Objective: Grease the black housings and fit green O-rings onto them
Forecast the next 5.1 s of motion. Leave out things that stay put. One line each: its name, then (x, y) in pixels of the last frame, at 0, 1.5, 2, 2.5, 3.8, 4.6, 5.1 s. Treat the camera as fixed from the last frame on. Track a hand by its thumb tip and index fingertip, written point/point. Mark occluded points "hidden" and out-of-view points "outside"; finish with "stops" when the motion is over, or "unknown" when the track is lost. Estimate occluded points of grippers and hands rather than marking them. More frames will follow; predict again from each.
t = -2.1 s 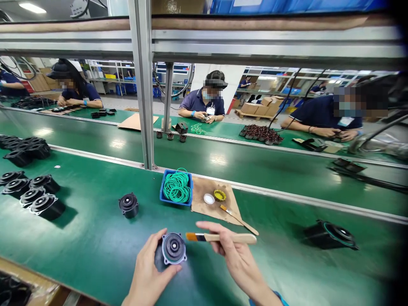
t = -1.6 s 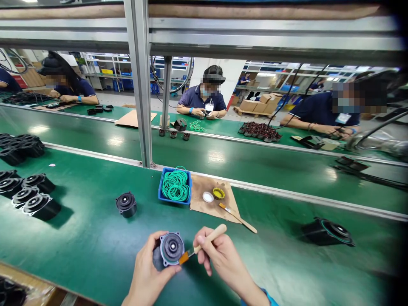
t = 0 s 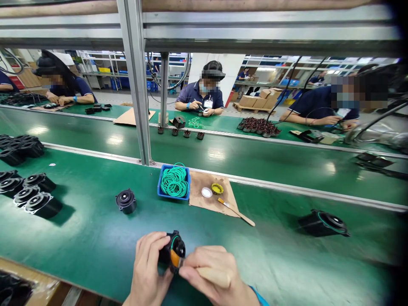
wooden-handled brush with orange bristles: (201, 271) (324, 206) (195, 173) (186, 172) (194, 242) (210, 233) (198, 231)
black round housing: (173, 251) (298, 216) (304, 220) stops
black round housing: (126, 201) hidden (163, 237) (167, 237) (168, 239) (170, 242) (169, 243)
green O-ring: (177, 250) hidden (310, 217) stops
right hand: (180, 268)/(183, 283) (295, 208)/(304, 210) (189, 182)/(192, 185) (181, 178)/(183, 183) (177, 253)/(172, 237) (210, 222)/(193, 229) (189, 222)/(193, 238)

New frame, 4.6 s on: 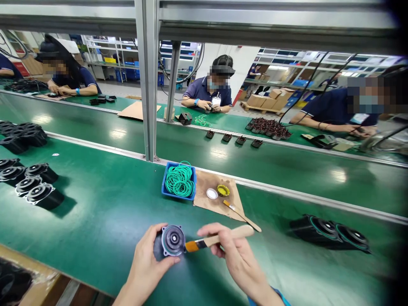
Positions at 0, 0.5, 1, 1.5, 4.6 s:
wooden-handled brush with orange bristles: (219, 239) (204, 235) (206, 230) (212, 236) hidden
black round housing: (172, 241) (172, 244) (177, 251) (178, 251) hidden
black round housing: (45, 196) (45, 196) (45, 196) (45, 196) (89, 230)
green O-ring: (173, 240) (174, 242) (179, 251) (183, 252) hidden
left hand: (171, 256)/(167, 227) (176, 257)/(169, 232) (181, 263)/(173, 237) (172, 255)/(174, 241) (105, 227)/(86, 210)
right hand: (220, 228)/(199, 232) (196, 225)/(198, 241) (194, 226)/(192, 241) (197, 230)/(197, 244) unknown

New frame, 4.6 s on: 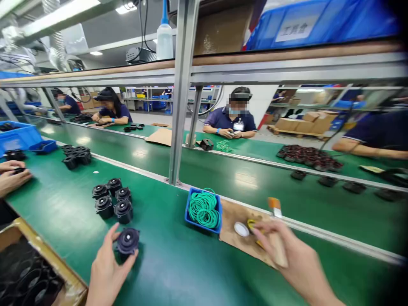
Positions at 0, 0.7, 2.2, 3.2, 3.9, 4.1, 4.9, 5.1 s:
wooden-handled brush with orange bristles: hidden (217, 200) (234, 305) outside (283, 223) (280, 223) (278, 243) (287, 233)
black round housing: (127, 242) (199, 282) (201, 276) (210, 285) (210, 279) stops
green O-ring: hidden hidden (202, 290) (201, 283) (200, 278) stops
left hand: (132, 245)/(119, 224) outside/(189, 259) outside/(193, 285) (192, 298)/outside (197, 296)/(187, 262) (197, 295)/(185, 264) stops

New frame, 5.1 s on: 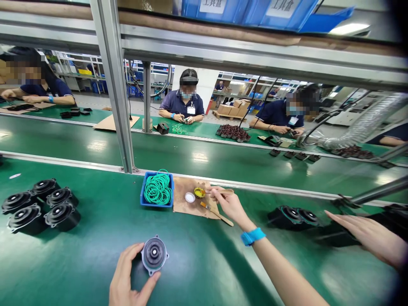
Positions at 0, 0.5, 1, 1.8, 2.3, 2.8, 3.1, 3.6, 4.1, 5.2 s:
wooden-handled brush with orange bristles: (215, 191) (226, 191) (185, 241) (183, 229) (187, 232) (183, 240) (179, 259) (182, 295) (224, 248) hidden
black round housing: (154, 254) (155, 254) (156, 256) (160, 264) (164, 267) (167, 267) (163, 264) (163, 260) (157, 260) hidden
green O-ring: (154, 253) (156, 253) (158, 254) (162, 263) (169, 268) (171, 269) (169, 264) (168, 259) (157, 259) hidden
left hand: (152, 267)/(142, 247) (153, 268)/(142, 247) (153, 269)/(142, 247) (153, 276)/(143, 251) (158, 277)/(150, 257) (160, 276)/(155, 257) (162, 272)/(154, 251) (159, 272)/(144, 244) (155, 275)/(132, 238) (119, 244)/(117, 221)
right hand: (212, 190)/(206, 193) (221, 186)/(216, 190) (180, 231)/(182, 245) (175, 226)/(175, 240) (179, 227)/(184, 245) (170, 239)/(176, 258) (168, 259)/(172, 274) (175, 295)/outside (210, 238)/(198, 241) unknown

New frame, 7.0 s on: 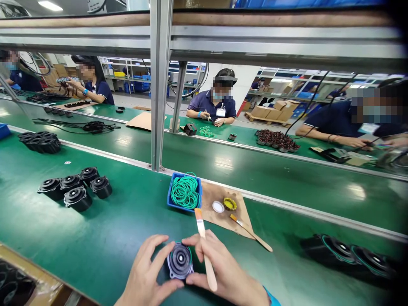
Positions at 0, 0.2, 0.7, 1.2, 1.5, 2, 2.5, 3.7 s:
wooden-handled brush with orange bristles: (205, 250) (207, 260) (209, 285) (209, 279) (241, 257) (219, 262) (217, 251) (218, 278)
black round housing: (180, 260) (180, 261) (181, 260) (181, 260) (180, 260) (180, 260) (181, 263) (183, 271)
green O-ring: (182, 255) (181, 260) (181, 262) (180, 258) (180, 258) (181, 259) (182, 262) (188, 272)
left hand: (180, 281)/(174, 247) (180, 277)/(173, 252) (166, 267)/(175, 270) (169, 271)/(178, 279) (175, 274)/(165, 236) (177, 275)/(172, 246) (180, 278)/(174, 247) (171, 274)/(179, 262)
right hand: (187, 282)/(202, 265) (189, 277)/(196, 269) (202, 290)/(197, 299) (202, 292)/(199, 302) (238, 252)/(210, 239) (216, 246)/(211, 267) (210, 241)/(207, 265) (203, 278)/(200, 288)

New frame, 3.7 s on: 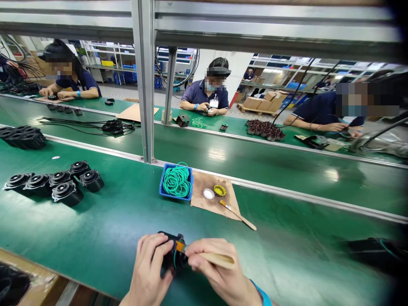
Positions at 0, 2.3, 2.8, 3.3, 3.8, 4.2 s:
wooden-handled brush with orange bristles: (204, 255) (268, 194) (180, 174) (188, 204) (189, 236) (194, 244)
black round housing: (92, 180) (87, 182) (166, 244) stops
green O-ring: hidden hidden hidden (171, 230) (167, 237) (166, 240)
left hand: (164, 257)/(171, 245) (94, 182)/(93, 165) (156, 258)/(169, 214) (166, 260)/(159, 222) (170, 263)/(163, 233) (167, 261)/(161, 242)
right hand: (190, 256)/(188, 265) (245, 193)/(240, 189) (176, 179)/(175, 184) (172, 212)/(183, 212) (170, 260)/(183, 245) (176, 258)/(183, 257)

